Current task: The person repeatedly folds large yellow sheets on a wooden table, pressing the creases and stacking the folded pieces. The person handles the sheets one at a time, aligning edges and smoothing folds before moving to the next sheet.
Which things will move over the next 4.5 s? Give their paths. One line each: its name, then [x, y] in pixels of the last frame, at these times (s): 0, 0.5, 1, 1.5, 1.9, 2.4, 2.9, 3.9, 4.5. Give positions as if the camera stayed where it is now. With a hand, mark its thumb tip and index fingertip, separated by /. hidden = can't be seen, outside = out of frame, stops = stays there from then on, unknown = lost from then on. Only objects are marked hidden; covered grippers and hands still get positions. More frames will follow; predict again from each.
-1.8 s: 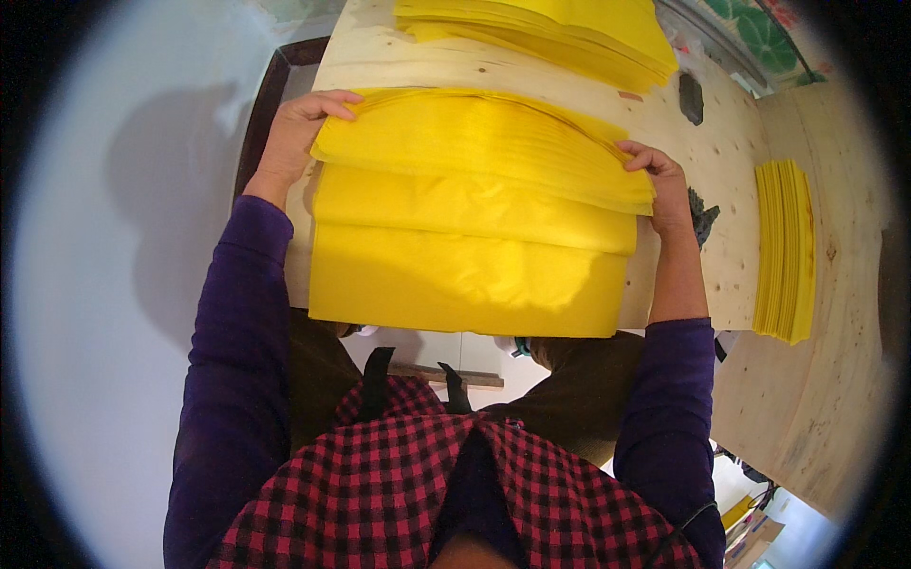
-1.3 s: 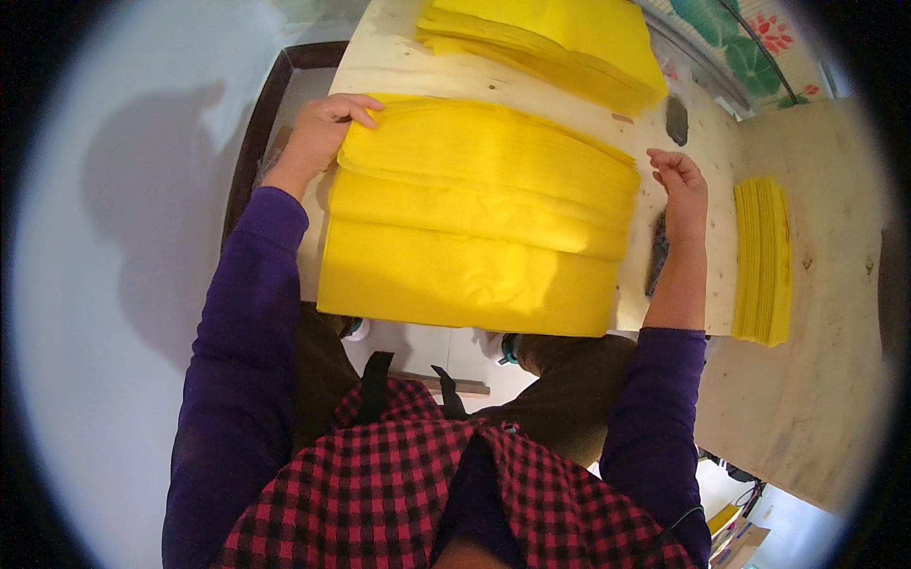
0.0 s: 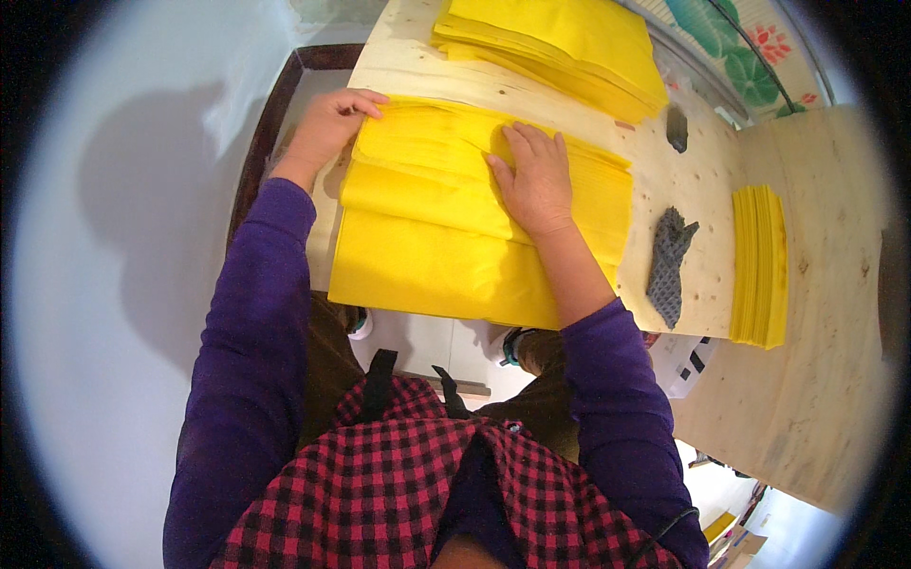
left hand: [367, 114]/[378, 113] [496, 127]/[502, 106] [475, 151]/[477, 122] [480, 152]/[481, 126] [482, 150]/[484, 128] [490, 143]/[481, 107] [479, 139]/[466, 110] [473, 143]/[471, 124] [453, 101]/[447, 107]
right hand: [492, 159]/[511, 130] [493, 159]/[510, 132] [520, 147]/[527, 129] [522, 123]/[534, 124] [511, 123]/[523, 129] [513, 126]/[521, 134] [508, 116]/[521, 131] [483, 128]/[506, 134] [487, 126]/[505, 131]

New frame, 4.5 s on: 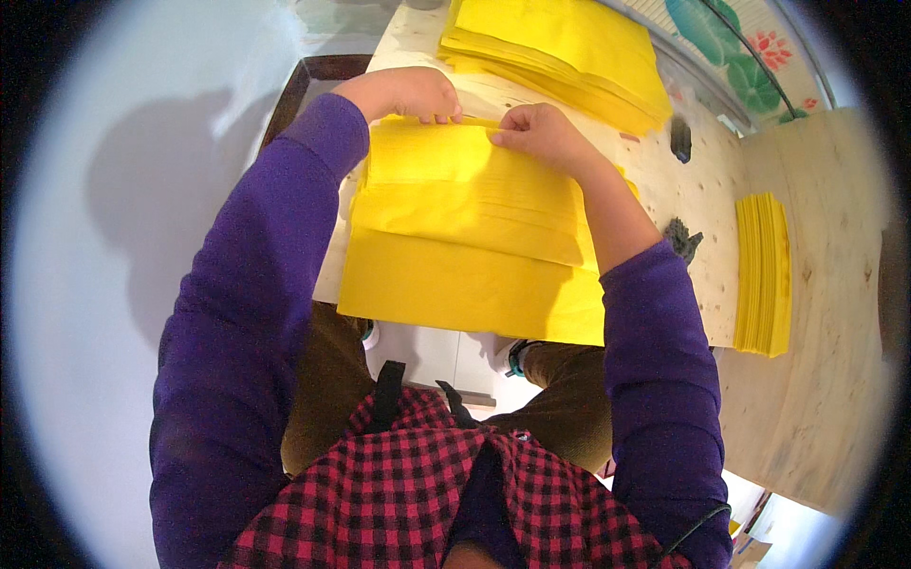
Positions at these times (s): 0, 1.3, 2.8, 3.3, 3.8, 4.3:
bundle of folded yellow sheets: [484, 185] [490, 190] [495, 195] [494, 196] stops
left hand: [458, 113]/[452, 119] [463, 136]/[447, 135] [483, 132]/[460, 145] [474, 135]/[458, 139] [472, 135]/[457, 138] [454, 140]/[443, 140]
right hand: [492, 138]/[509, 143] [531, 137]/[542, 146] [536, 147]/[538, 150] [524, 136]/[532, 146] [537, 160]/[545, 165] [582, 179]/[586, 174]

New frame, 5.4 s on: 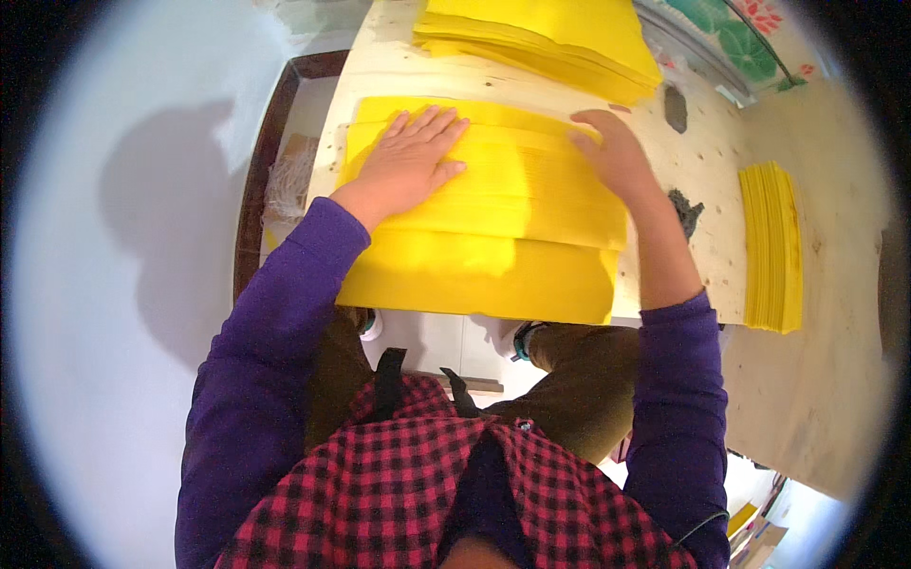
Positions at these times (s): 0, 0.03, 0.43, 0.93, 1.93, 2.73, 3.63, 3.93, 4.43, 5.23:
right hand: [572, 134]/[576, 120] [559, 133]/[565, 118] [547, 162]/[554, 130] [596, 167]/[594, 159] [552, 151]/[561, 126] [547, 177]/[595, 157] [554, 174]/[597, 156] [452, 133]/[502, 108] [560, 169]/[607, 155] [560, 168]/[607, 153]

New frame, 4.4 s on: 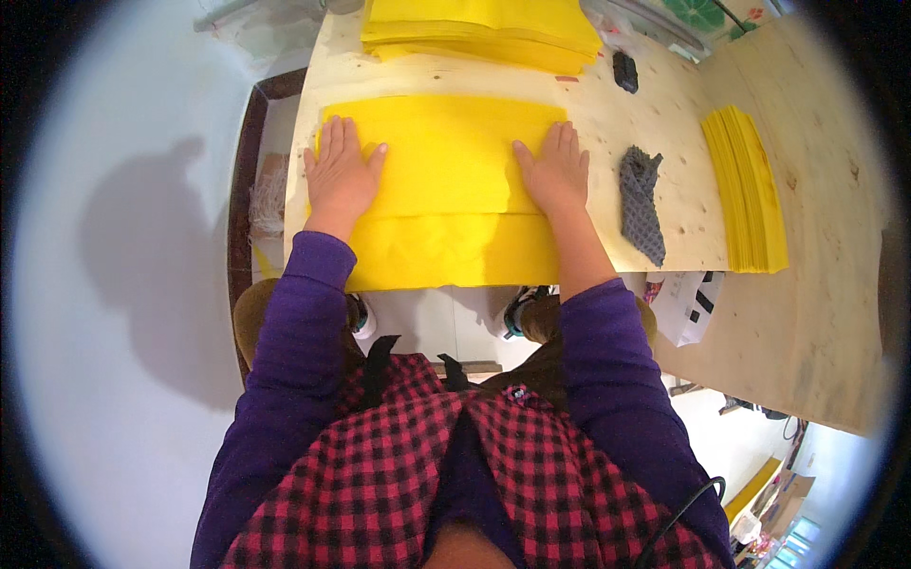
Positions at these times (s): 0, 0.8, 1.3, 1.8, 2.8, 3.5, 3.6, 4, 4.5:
bundle of folded yellow sheets: [444, 165] [448, 162] [447, 163] [454, 158] [483, 170] [574, 283] [576, 287] [596, 293] [669, 250]
right hand: [516, 144]/[561, 124] [516, 143]/[561, 123] [423, 143]/[464, 107] [537, 131]/[553, 109] [562, 134]/[572, 131] [665, 308]/[673, 299] [668, 323]/[675, 314] [675, 356]/[677, 346] [705, 330]/[708, 322]

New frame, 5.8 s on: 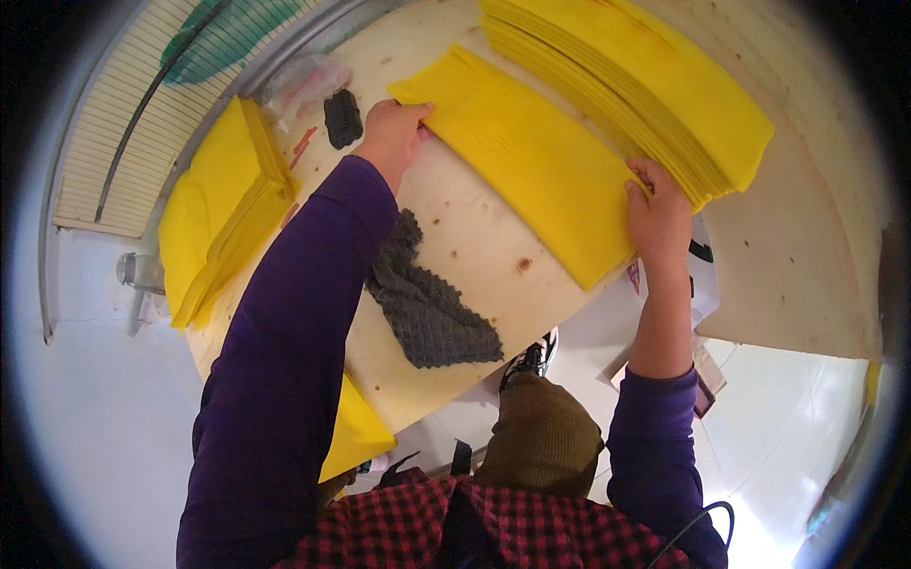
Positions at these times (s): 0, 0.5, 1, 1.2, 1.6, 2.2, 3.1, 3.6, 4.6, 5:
left hand: [431, 98]/[428, 95] [394, 69]/[364, 63] [204, 371]/[193, 339] [209, 409]/[201, 385] [235, 376]/[227, 348] [381, 282]/[396, 249] [547, 139]/[549, 110] [540, 155]/[547, 118] [517, 113]/[514, 85] unknown
right hand: [634, 184]/[637, 166] [612, 218]/[625, 186] [583, 169]/[597, 132] [621, 159]/[634, 131] [667, 213]/[669, 209] [655, 197]/[656, 194] [631, 234]/[632, 220] [580, 194]/[599, 150] [538, 205]/[573, 151] [509, 161]/[542, 109]

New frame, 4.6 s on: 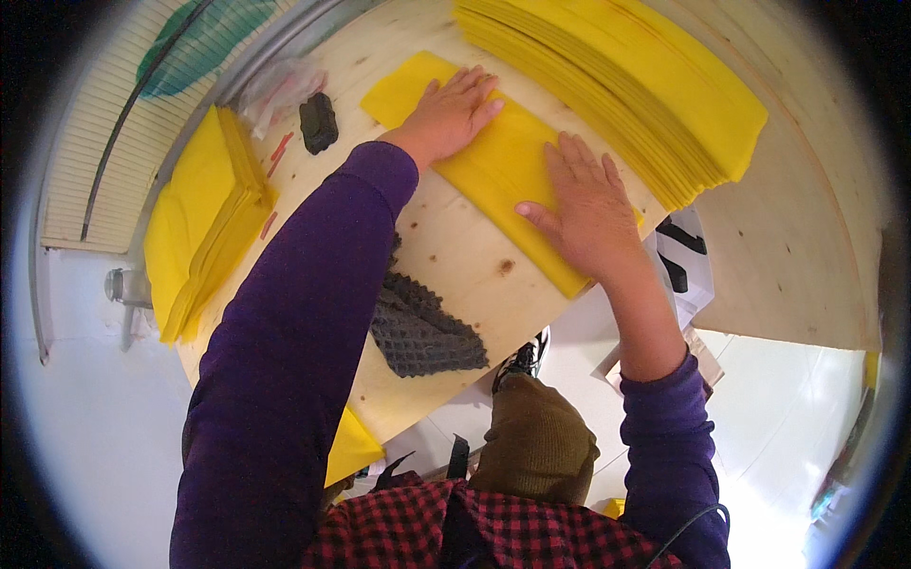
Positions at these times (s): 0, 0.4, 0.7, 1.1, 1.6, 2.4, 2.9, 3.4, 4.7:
gray textured cloth: [420, 327] [420, 327] [420, 327] [420, 327] [420, 327] [420, 327] [420, 327] [420, 327] [374, 272]
right hand: [519, 203]/[556, 144] [488, 158]/[521, 102] [490, 174]/[520, 110] [499, 185]/[530, 119] [551, 230]/[579, 158] [551, 242]/[582, 163] [554, 240]/[585, 166] [494, 170]/[529, 109] [416, 290]/[408, 261]

